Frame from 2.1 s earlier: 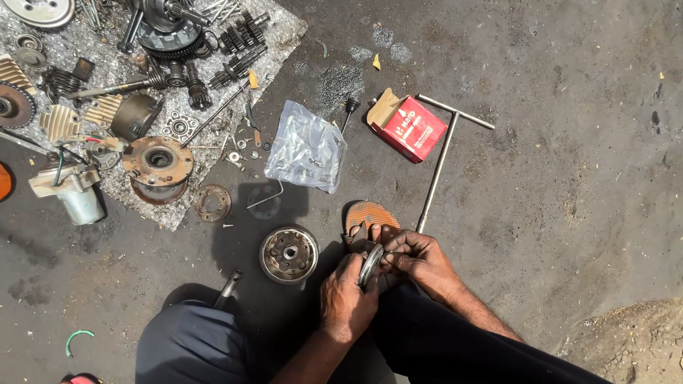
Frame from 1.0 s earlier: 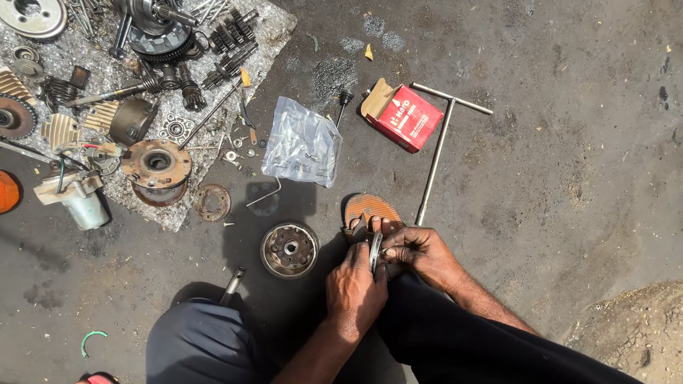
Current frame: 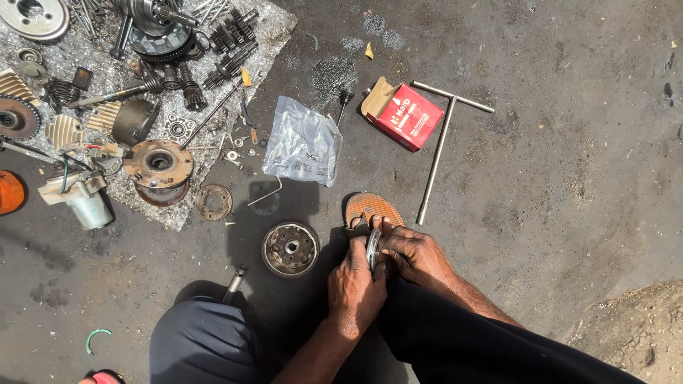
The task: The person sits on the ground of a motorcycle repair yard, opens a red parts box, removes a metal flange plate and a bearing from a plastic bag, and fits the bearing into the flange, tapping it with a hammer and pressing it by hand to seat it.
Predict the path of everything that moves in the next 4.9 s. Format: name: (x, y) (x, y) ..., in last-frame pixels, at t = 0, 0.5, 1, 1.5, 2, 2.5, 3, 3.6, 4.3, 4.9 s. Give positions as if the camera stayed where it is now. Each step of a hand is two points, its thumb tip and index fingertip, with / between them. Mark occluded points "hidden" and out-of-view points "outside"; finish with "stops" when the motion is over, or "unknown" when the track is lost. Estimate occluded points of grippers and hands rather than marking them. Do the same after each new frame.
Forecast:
round steel flange ring: (374, 249) (372, 245) (370, 250) (373, 246) (367, 252) stops
thin dipstick tool with black knob: (344, 101) (344, 101) (344, 101) (344, 101) (326, 105) (374, 156) (446, 234) (423, 243) (404, 264) (398, 252)
left hand: (384, 262)/(368, 243) (382, 264)/(363, 239) (377, 266)/(357, 231) (378, 263)/(363, 241) (369, 269)/(357, 258) (364, 271)/(356, 256) (370, 270)/(367, 241) (376, 273)/(362, 249) stops
right hand: (386, 255)/(379, 242) (385, 254)/(376, 244) (392, 279)/(372, 253) (365, 187)/(363, 173) (350, 118)/(336, 113) (382, 130)/(364, 120) (479, 232)/(432, 208) (404, 253)/(402, 245) (389, 267)/(388, 257) (383, 258)/(383, 247)

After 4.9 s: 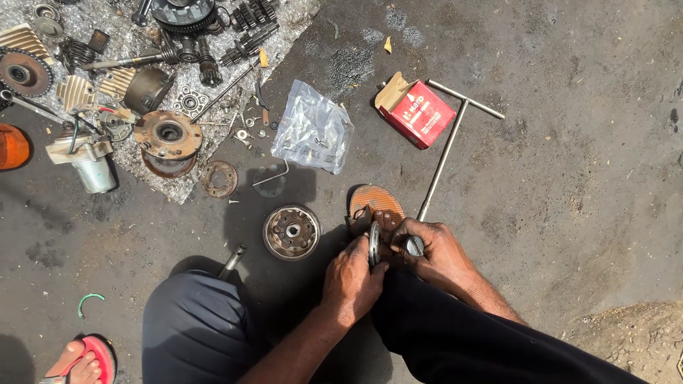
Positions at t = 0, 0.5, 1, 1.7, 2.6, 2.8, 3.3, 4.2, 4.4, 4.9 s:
thin dipstick tool with black knob: (411, 245) (418, 254) (417, 258) (415, 254) (419, 253) (426, 255) stops
left hand: (383, 265)/(370, 243) (385, 265)/(367, 237) (357, 251)/(366, 241) (317, 172)/(321, 172) (353, 215)/(355, 209) (369, 250)/(373, 244) (374, 248)/(381, 239) (368, 247)/(378, 237) (370, 247)/(380, 240) (373, 246)/(379, 238)
right hand: (394, 251)/(394, 240) (393, 257)/(398, 250) (392, 260)/(398, 252) (395, 259)/(397, 249) (395, 261)/(399, 252) stops

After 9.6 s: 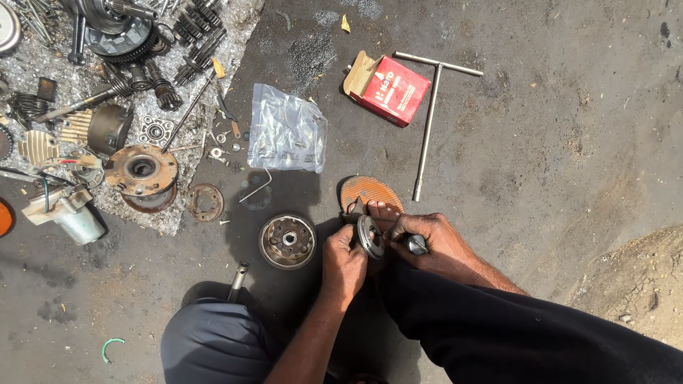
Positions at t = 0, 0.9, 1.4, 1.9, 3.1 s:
round steel flange ring: (370, 237) (369, 237) (368, 229) (372, 226) (294, 216)
thin dipstick tool with black knob: (413, 243) (433, 229) (389, 199) (369, 200) hidden
left hand: (370, 234)/(371, 240) (370, 227)/(370, 212) (369, 217)/(369, 202) (358, 229)/(359, 197) (271, 219)/(293, 211)
right hand: (390, 249)/(391, 241) (413, 232)/(414, 226) (374, 221)/(375, 212) (375, 222)/(378, 215) (301, 151)/(293, 140)

